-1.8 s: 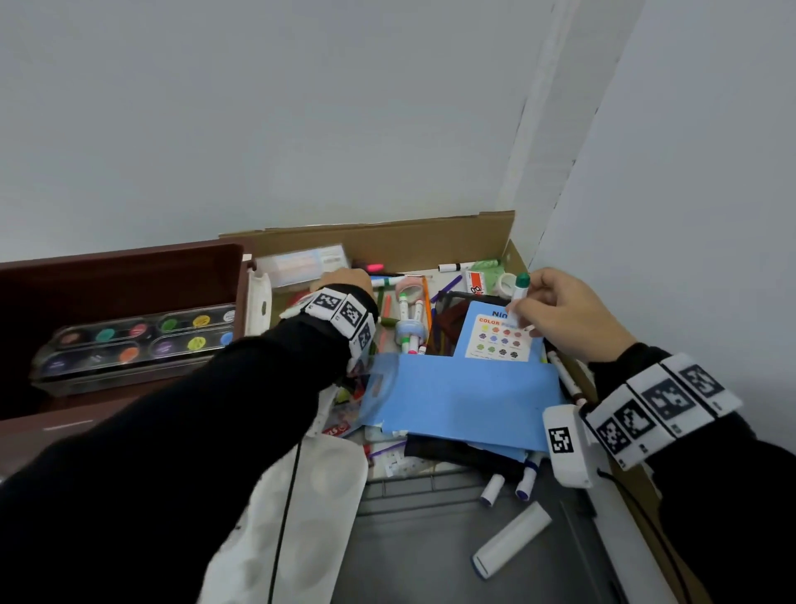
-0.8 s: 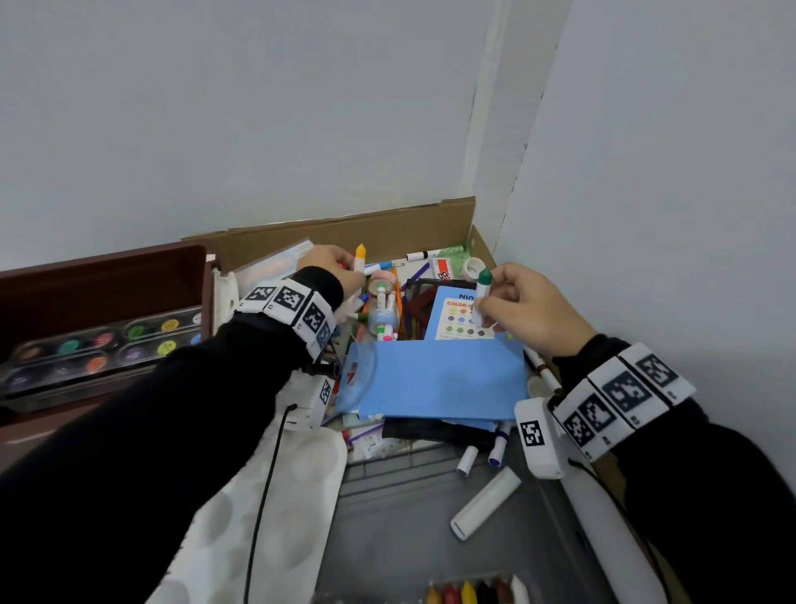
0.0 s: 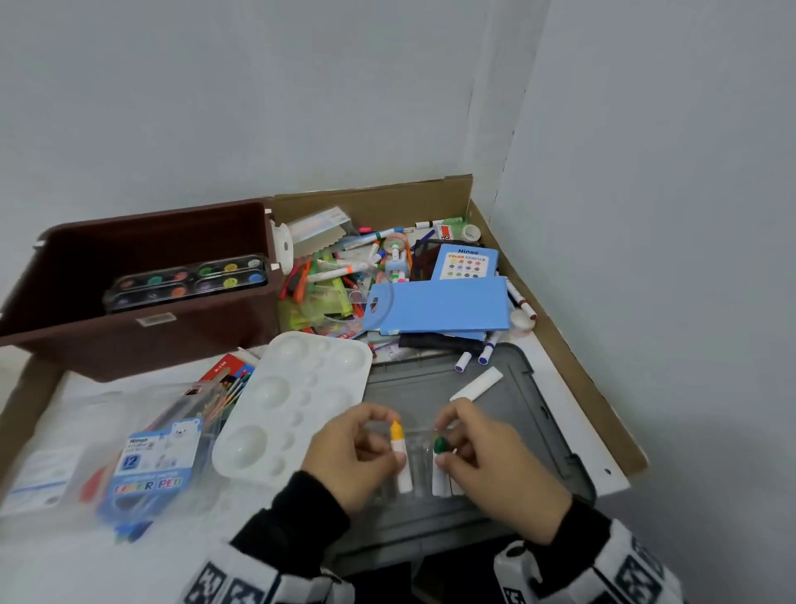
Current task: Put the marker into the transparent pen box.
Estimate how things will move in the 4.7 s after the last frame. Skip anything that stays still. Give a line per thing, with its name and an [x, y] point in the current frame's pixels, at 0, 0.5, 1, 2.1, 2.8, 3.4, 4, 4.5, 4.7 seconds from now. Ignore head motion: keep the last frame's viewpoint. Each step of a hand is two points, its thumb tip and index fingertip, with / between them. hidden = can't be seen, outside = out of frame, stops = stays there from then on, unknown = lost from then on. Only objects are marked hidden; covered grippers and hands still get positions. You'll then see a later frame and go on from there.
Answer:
yellow-tipped white crayon: [400, 456] [402, 464] [417, 465] [416, 467] hidden hidden hidden [416, 467] [416, 467]
blue-tipped white crayon: hidden hidden hidden hidden hidden [424, 239] [483, 264] [458, 346] [429, 436]
orange-red-tipped white crayon: hidden hidden hidden hidden hidden hidden hidden [391, 240] [391, 349]
left hand: [401, 458]/[400, 428] [406, 464]/[404, 441] [421, 462]/[418, 435] [411, 449]/[417, 430] [340, 230]/[358, 227] [373, 239]/[372, 236] [383, 232]/[367, 233] [395, 259]/[394, 228] [396, 368]/[396, 334]
right hand: [434, 452]/[432, 435] [428, 480]/[420, 429] [430, 476]/[417, 434] [424, 470]/[415, 433] [385, 246]/[375, 246] [424, 228]/[432, 227] [479, 254]/[489, 254] [450, 324]/[453, 323] [420, 414]/[423, 406]

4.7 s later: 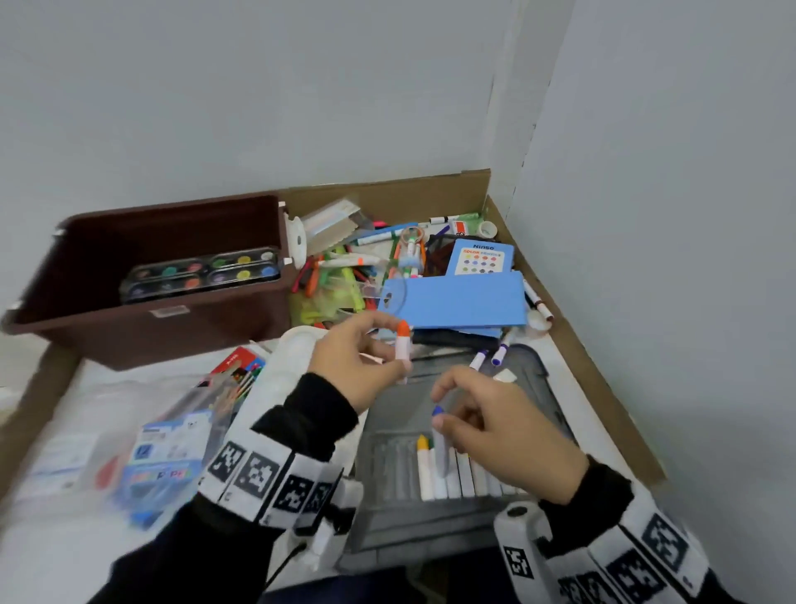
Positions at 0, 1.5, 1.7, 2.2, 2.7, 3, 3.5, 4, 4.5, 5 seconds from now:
blue-tipped white crayon: [440, 440] [412, 469] [412, 471] [414, 473] [413, 470] [413, 468] [410, 460] hidden hidden hidden
orange-red-tipped white crayon: [403, 349] [392, 462] [392, 463] [402, 466] [399, 471] [399, 469] [397, 461] hidden hidden hidden
small clear labelled box: [331, 223] [331, 223] [331, 223] [331, 223] [331, 223] [331, 223] [331, 223] [340, 208] [415, 210] [416, 201]
left hand: [408, 368]/[409, 333] [402, 471]/[395, 428] [403, 472]/[395, 426] [414, 468]/[407, 437] [398, 466]/[410, 437] [404, 472]/[415, 440] [360, 296]/[364, 279] [361, 240]/[347, 227] [417, 238]/[422, 234] [352, 253]/[336, 249]
right hand: [431, 416]/[434, 408] [403, 488]/[397, 439] [401, 489]/[393, 440] [422, 484]/[408, 444] [420, 480]/[413, 435] [418, 477]/[412, 431] [415, 350]/[414, 343] [412, 235]/[410, 225] [439, 179]/[440, 173] [352, 211]/[348, 216]

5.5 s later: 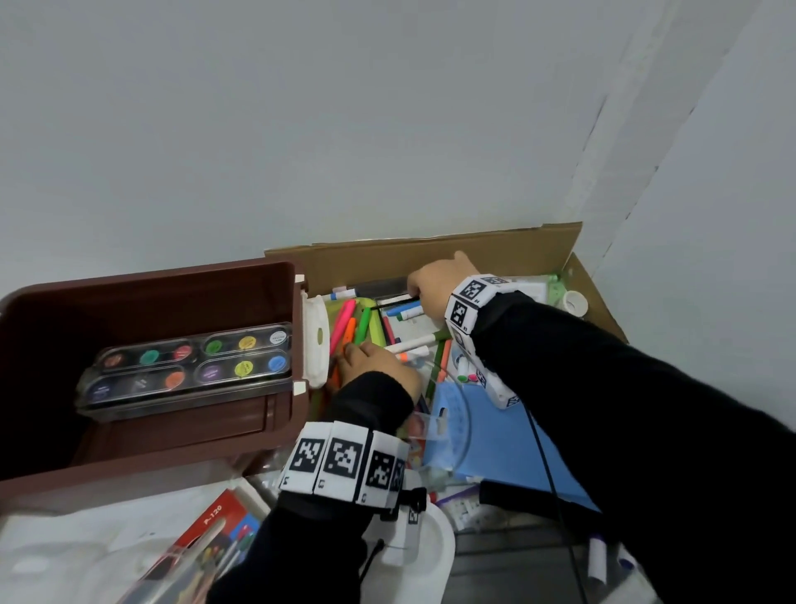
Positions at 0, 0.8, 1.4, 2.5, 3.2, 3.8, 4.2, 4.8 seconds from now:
light green-tipped white crayon: hidden hidden hidden [567, 270] [565, 287] [549, 288] [604, 289] [621, 349]
green highlighter pen: [362, 326] [362, 326] [379, 338] hidden hidden hidden [485, 394] [485, 394]
left hand: [401, 369]/[359, 336] [395, 378]/[371, 353] [390, 379]/[403, 356] unknown
right hand: [432, 292]/[412, 294] [415, 283]/[404, 297] [414, 289]/[405, 296] [574, 262]/[558, 262] [569, 282]/[554, 284] [554, 284]/[538, 284] [596, 287]/[592, 282] [612, 344]/[609, 342]

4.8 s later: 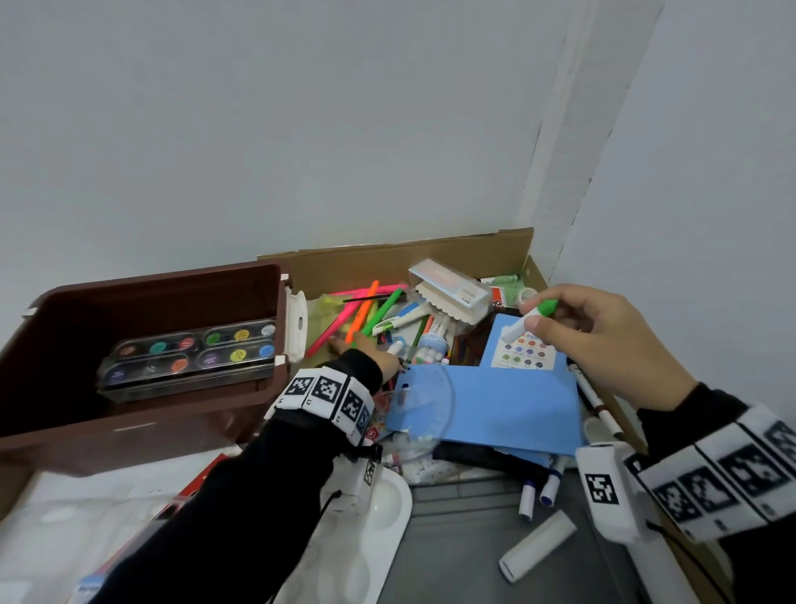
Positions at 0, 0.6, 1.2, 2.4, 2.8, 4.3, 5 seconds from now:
light green-tipped white crayon: [529, 320] [531, 349] [533, 353] [497, 345] [499, 345] outside outside
yellow-green translucent case: [333, 321] [338, 323] [342, 316] hidden [375, 336] stops
orange highlighter pen: [362, 311] [344, 312] [316, 305] [394, 318] stops
pink highlighter pen: [333, 326] [331, 314] hidden hidden hidden [284, 403] [284, 403]
left hand: [393, 364]/[354, 340] [378, 362]/[335, 338] [372, 358]/[367, 301] unknown
right hand: [523, 317]/[519, 314] [524, 348]/[521, 348] [525, 347]/[525, 349] [493, 338]/[490, 339] [495, 339]/[492, 340] outside outside

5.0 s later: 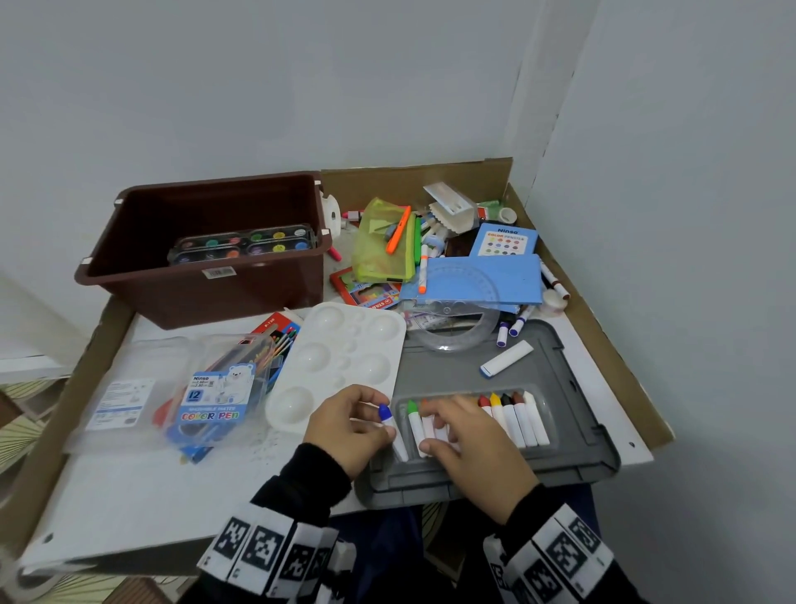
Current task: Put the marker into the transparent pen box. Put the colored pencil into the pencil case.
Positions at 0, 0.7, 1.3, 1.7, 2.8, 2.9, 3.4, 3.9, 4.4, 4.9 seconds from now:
red and blue Water Colour box: [231, 384] [231, 384] [231, 384] [231, 384] [231, 384] [231, 384] [231, 384] [226, 389] [153, 451] [103, 462]
transparent hinged pen box: [170, 395] [170, 395] [170, 395] [170, 395] [170, 395] [170, 395] [180, 381] [175, 358] [169, 354] [182, 374]
left hand: [392, 430]/[391, 407] [398, 413]/[397, 400] [410, 401]/[404, 378] [415, 424]/[412, 388] [219, 469]/[217, 462] [194, 490]/[187, 468] [195, 473]/[153, 443] [222, 439]/[169, 408] [126, 521]/[82, 488] outside/[7, 509]
right hand: [417, 437]/[409, 408] [414, 441]/[405, 401] [420, 445]/[415, 408] [435, 440]/[426, 394] [310, 428]/[293, 395] [261, 433]/[240, 390] [202, 418]/[172, 369] [235, 380]/[198, 361] [242, 368]/[212, 345] [246, 354]/[229, 359]

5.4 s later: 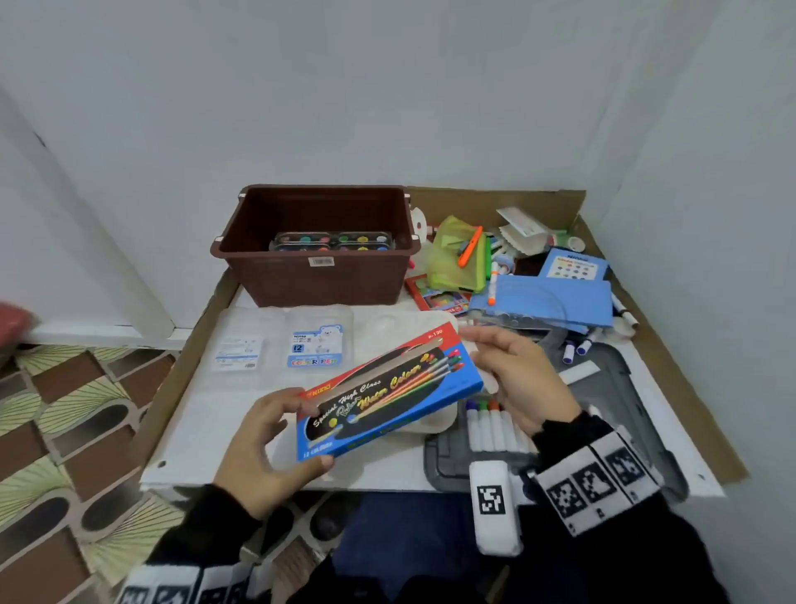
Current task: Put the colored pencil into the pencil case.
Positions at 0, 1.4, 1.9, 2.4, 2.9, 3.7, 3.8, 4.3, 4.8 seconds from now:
dark green-tipped white crayon: hidden hidden [538, 434] [538, 433] [540, 434] [536, 445] [535, 446] [518, 442] [522, 442]
yellow-tipped white crayon: hidden hidden [527, 429] [526, 426] [528, 428] [524, 440] [523, 441] [508, 439] [510, 438]
blue-tipped white crayon: hidden hidden [514, 425] [513, 422] [515, 425] [512, 437] [510, 439] [496, 435] [498, 436]
orange-red-tipped white crayon: hidden hidden [501, 423] [502, 418] [504, 420] [500, 434] [499, 436] [492, 435] [486, 433]
red and blue Water Colour box: [388, 390] [394, 418] [369, 424] [381, 425] [383, 425] [386, 418] stops
clear plastic crayon tray: [529, 430] [529, 430] [547, 428] [546, 425] [548, 427] [545, 439] [545, 439] [536, 437] [518, 438]
left hand: [332, 466]/[318, 417] [479, 460]/[474, 371] [460, 460]/[451, 374] [470, 473]/[453, 361] [461, 464]/[445, 370] [458, 463]/[452, 374] [457, 462]/[453, 376] stops
right hand: [473, 358]/[454, 337] [489, 397]/[487, 378] [501, 456]/[503, 381] [497, 455]/[508, 379] [499, 460]/[508, 382] [497, 475]/[497, 386] [492, 475]/[490, 386] [482, 463]/[478, 391] [517, 486]/[523, 383]

